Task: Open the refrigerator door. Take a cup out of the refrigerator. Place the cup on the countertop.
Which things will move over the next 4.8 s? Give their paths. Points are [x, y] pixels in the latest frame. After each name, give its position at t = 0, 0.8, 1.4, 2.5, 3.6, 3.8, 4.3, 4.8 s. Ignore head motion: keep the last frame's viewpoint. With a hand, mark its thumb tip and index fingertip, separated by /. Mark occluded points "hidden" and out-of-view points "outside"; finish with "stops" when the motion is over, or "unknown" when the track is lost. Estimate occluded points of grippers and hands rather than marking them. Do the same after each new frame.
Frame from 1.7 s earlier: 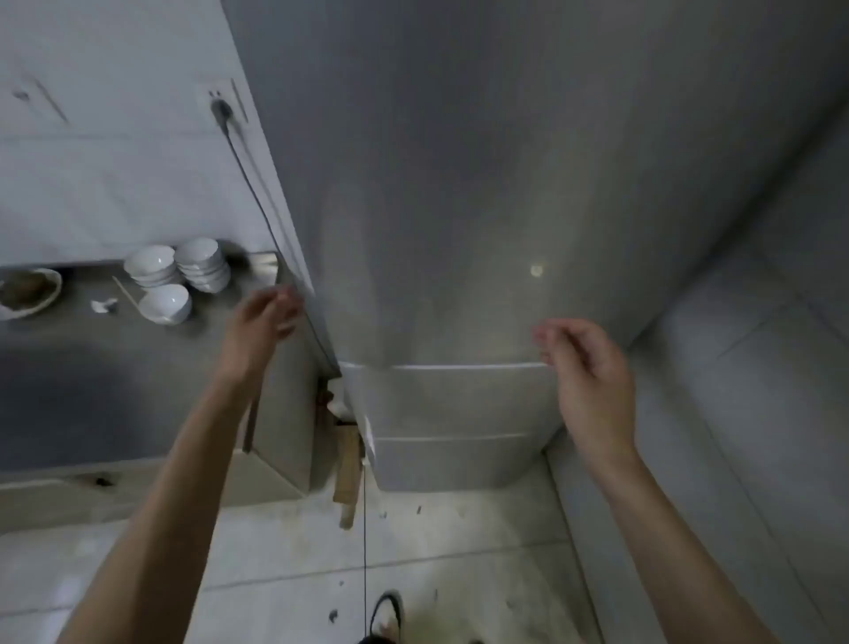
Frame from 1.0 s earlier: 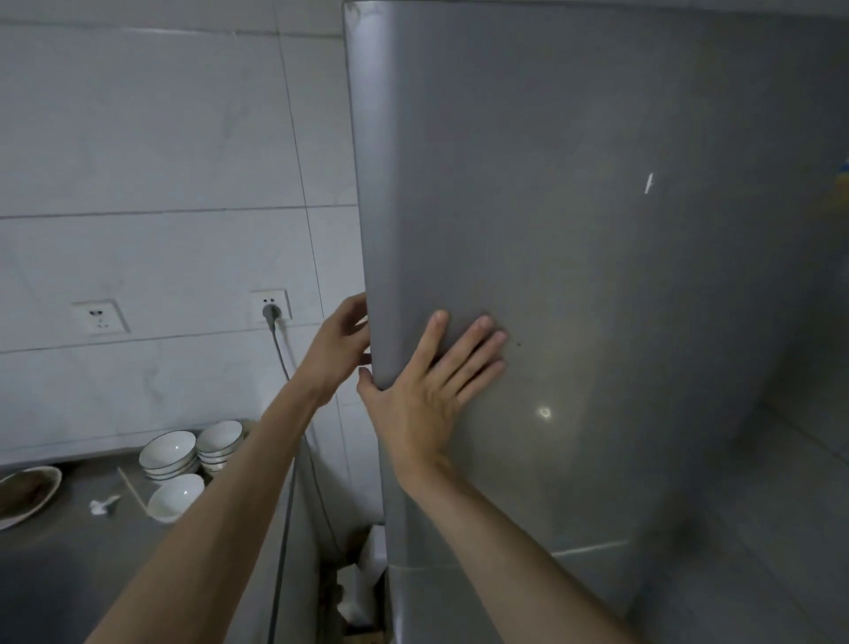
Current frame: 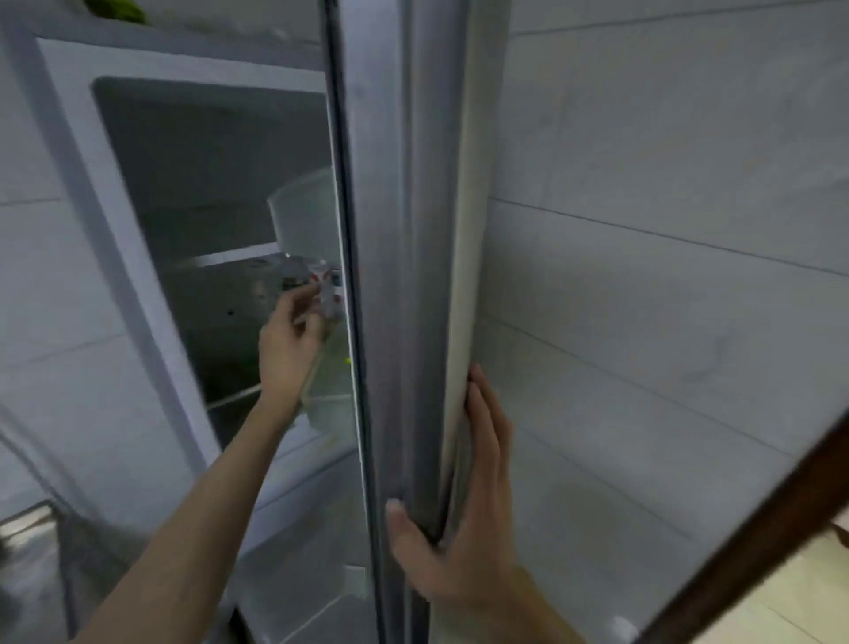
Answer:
silver upper refrigerator door: [411, 305] [570, 288] [563, 333] stops
plastic cup with white and red cartoon lid: hidden hidden [286, 288] [274, 314] outside hidden hidden hidden
left hand: [315, 312]/[316, 294] [622, 325]/[625, 336] [344, 310]/[332, 310] [304, 317]/[259, 301] outside unknown
right hand: [387, 493]/[463, 377] [810, 362]/[777, 356] [487, 418]/[491, 403] [436, 413]/[449, 421] outside outside outside unknown

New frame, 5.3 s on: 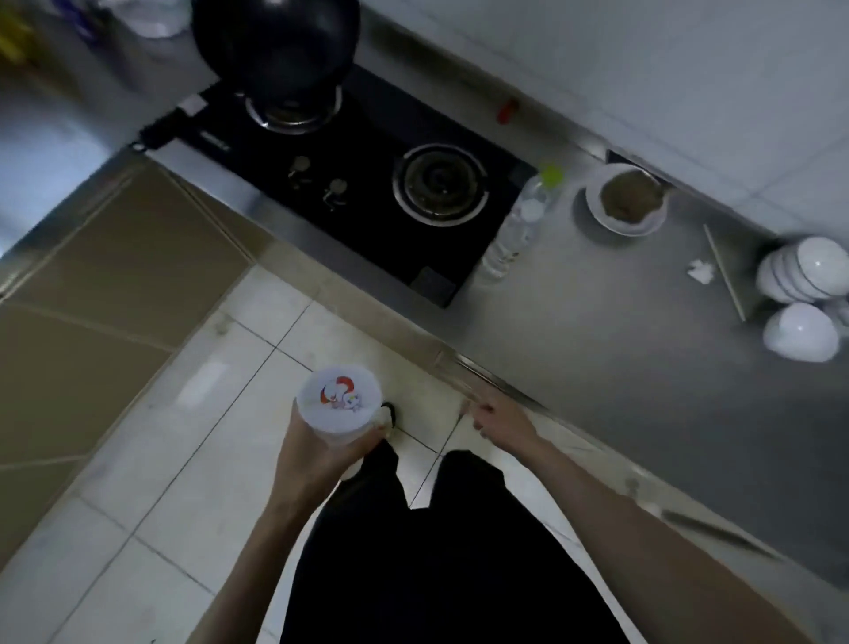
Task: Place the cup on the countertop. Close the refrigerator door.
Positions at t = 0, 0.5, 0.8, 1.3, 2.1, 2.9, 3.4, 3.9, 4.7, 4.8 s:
plastic cup with white and red cartoon lid: [341, 408] [473, 281] [479, 273] [482, 272] hidden hidden hidden hidden hidden hidden
left hand: [383, 433]/[368, 406] [498, 303]/[466, 261] [500, 296]/[478, 256] [465, 327]/[459, 314] [626, 536]/[610, 524] outside outside outside outside outside
right hand: [478, 413]/[479, 428] [519, 508]/[512, 514] [507, 466]/[497, 473] [506, 481]/[495, 489] outside outside outside outside unknown

